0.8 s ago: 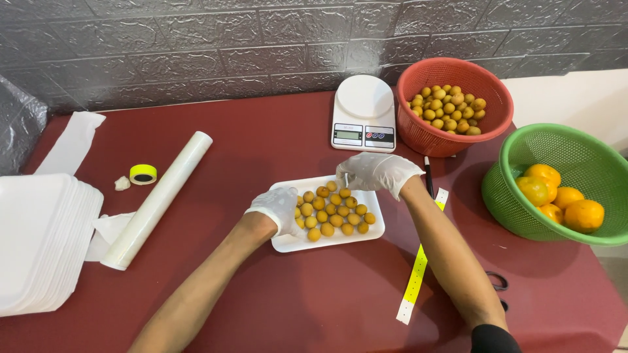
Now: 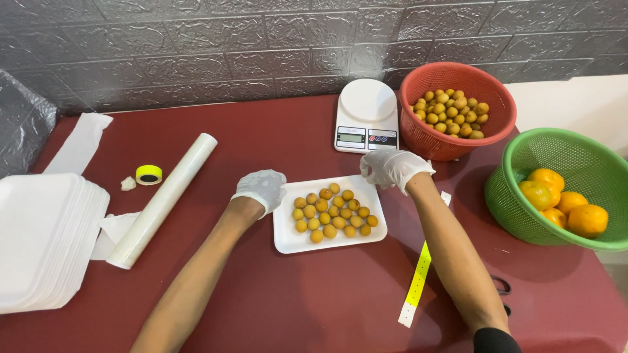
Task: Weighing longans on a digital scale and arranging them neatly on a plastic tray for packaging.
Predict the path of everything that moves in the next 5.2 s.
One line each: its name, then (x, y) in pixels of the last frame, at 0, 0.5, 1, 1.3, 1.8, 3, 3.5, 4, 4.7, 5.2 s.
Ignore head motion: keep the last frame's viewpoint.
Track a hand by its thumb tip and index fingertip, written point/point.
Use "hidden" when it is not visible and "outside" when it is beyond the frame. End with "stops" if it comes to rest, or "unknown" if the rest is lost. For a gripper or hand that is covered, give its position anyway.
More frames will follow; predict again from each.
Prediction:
white foam tray of longans: (330, 214) (328, 213) (333, 220) (343, 224) (365, 223) (395, 206) (398, 202) stops
left hand: (281, 193)/(281, 185) (277, 201)/(279, 197) (271, 215)/(274, 210) (294, 241)/(290, 236) (324, 251)/(321, 253) (364, 239)/(363, 240) (362, 235)/(361, 218) (369, 237)/(365, 220) (362, 239)/(352, 215) (321, 195)/(313, 165)
right hand: (370, 182)/(373, 181) (371, 184)/(374, 182) (370, 189)/(370, 183) (373, 180)/(370, 172) (386, 173)/(392, 166) (392, 160)/(395, 154) (395, 156)/(396, 148) (397, 150)/(398, 143) (417, 145)/(418, 145) (429, 141)/(432, 145)

